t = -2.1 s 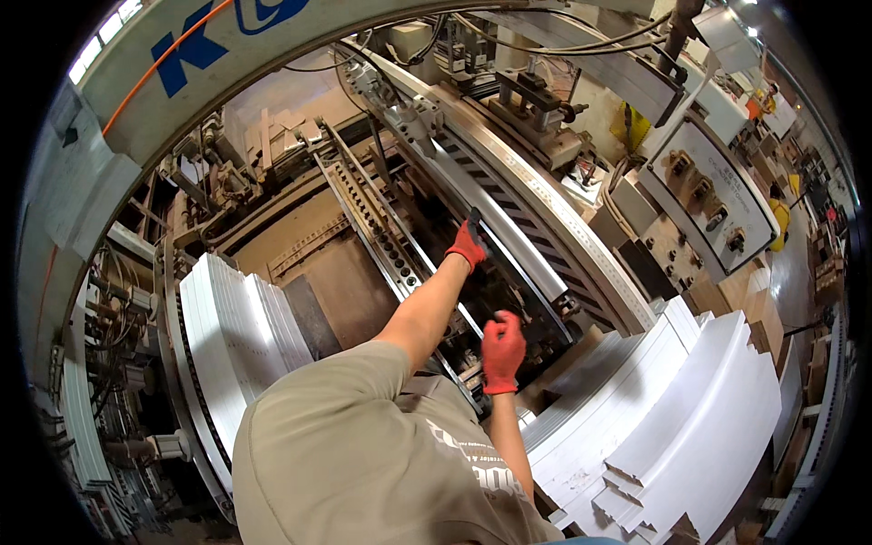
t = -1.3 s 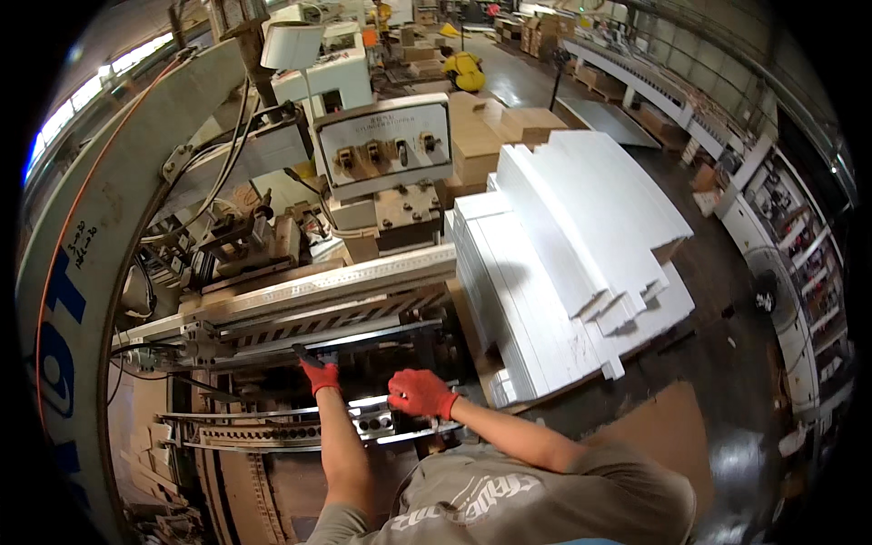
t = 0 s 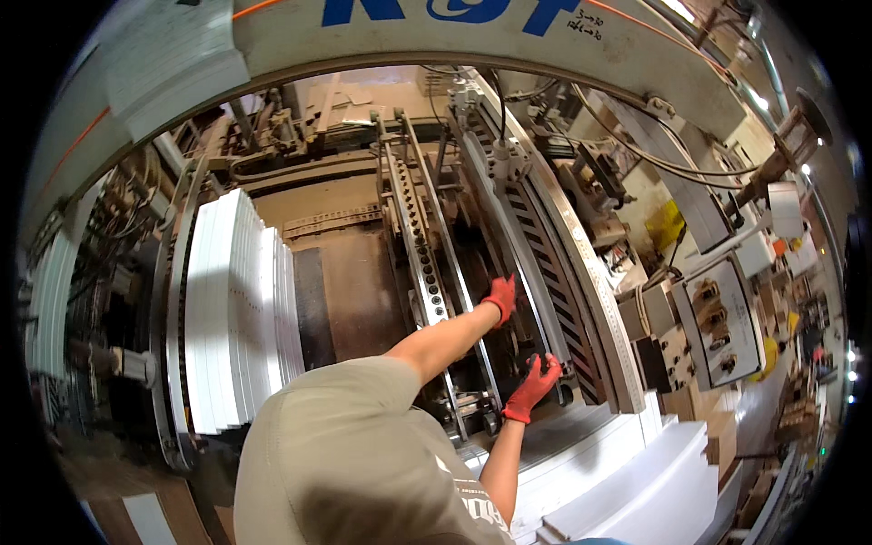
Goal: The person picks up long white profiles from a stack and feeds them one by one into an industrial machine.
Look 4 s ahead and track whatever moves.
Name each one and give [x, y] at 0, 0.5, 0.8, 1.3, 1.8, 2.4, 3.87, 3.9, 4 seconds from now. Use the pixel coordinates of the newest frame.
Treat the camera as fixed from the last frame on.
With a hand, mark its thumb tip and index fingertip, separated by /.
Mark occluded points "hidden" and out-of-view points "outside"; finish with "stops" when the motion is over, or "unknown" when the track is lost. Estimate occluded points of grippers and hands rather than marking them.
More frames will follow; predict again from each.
long white profile: [520, 248] [499, 265] [441, 255] [299, 275] [271, 306] [259, 291] hidden hidden hidden
left hand: [515, 274]/[518, 287] [521, 316]/[513, 313] [440, 336]/[428, 318] [313, 364]/[291, 351] [285, 387]/[269, 378] [297, 387]/[296, 375] [416, 363]/[430, 349] stops
right hand: [538, 358]/[546, 356] [489, 392]/[499, 385] [479, 395]/[497, 382] [480, 383]/[498, 365] [486, 384]/[499, 370] [475, 383]/[493, 376] [591, 498]/[594, 502] [590, 495]/[591, 498] [583, 490]/[583, 493]

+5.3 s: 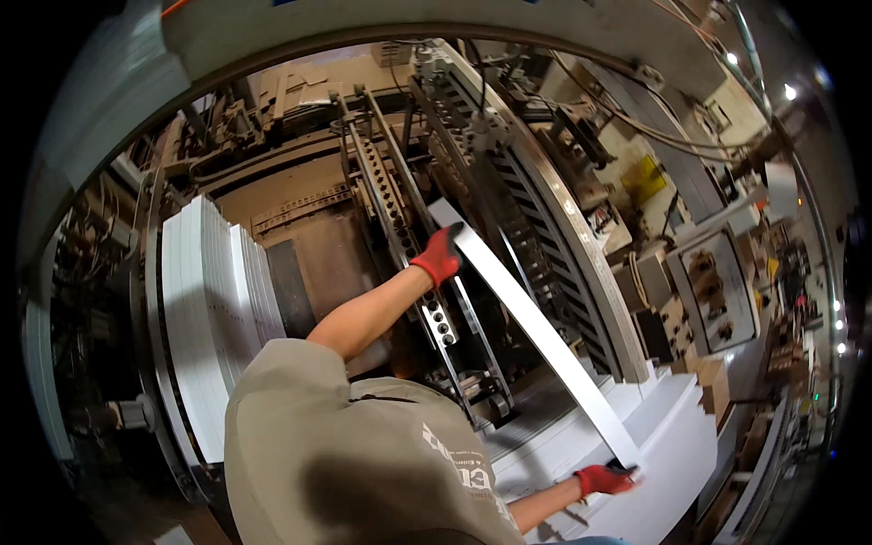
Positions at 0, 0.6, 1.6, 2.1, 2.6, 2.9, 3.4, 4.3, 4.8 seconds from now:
long white profile: [537, 331] [497, 225] [510, 230] [511, 242] stops
left hand: [461, 230]/[468, 229] [497, 217]/[476, 195] [508, 244]/[511, 250] [502, 235]/[503, 241] [505, 239]/[508, 248] [506, 241]/[505, 253] [513, 248]/[510, 257] [506, 241]/[504, 249] [517, 274]/[512, 291]
right hand: [633, 477]/[640, 476] [553, 345]/[555, 350] [543, 348]/[554, 340] [485, 376]/[494, 370] [485, 374]/[493, 368] [488, 374]/[499, 368] [491, 375]/[499, 374] [490, 371]/[508, 366] [524, 334]/[540, 332]

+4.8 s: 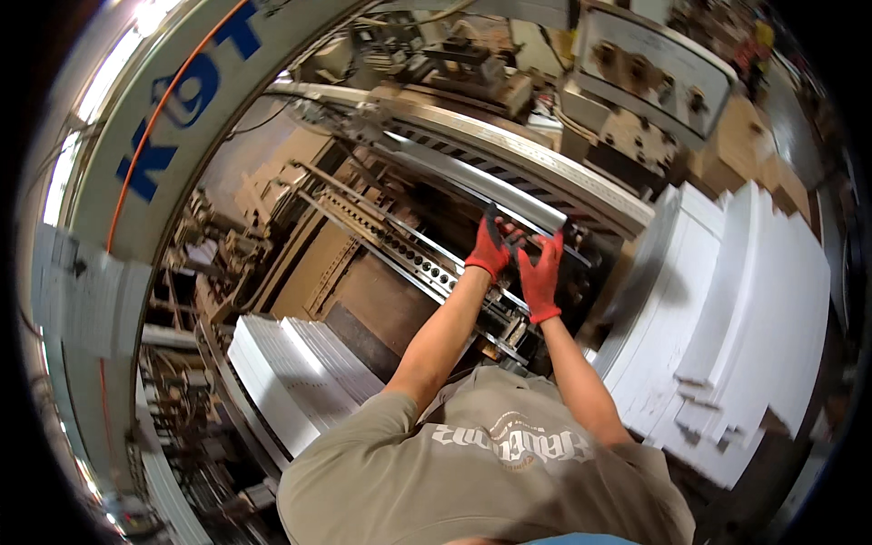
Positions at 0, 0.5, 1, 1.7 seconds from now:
long white profile: [474, 178] [413, 216] [310, 299] [321, 374]
left hand: [490, 205]/[497, 222] [460, 258]/[453, 256] [376, 379]/[352, 375] [382, 419]/[365, 425]
right hand: [521, 252]/[537, 241] [523, 295]/[529, 281] [506, 300]/[511, 287] [549, 289]/[547, 283]

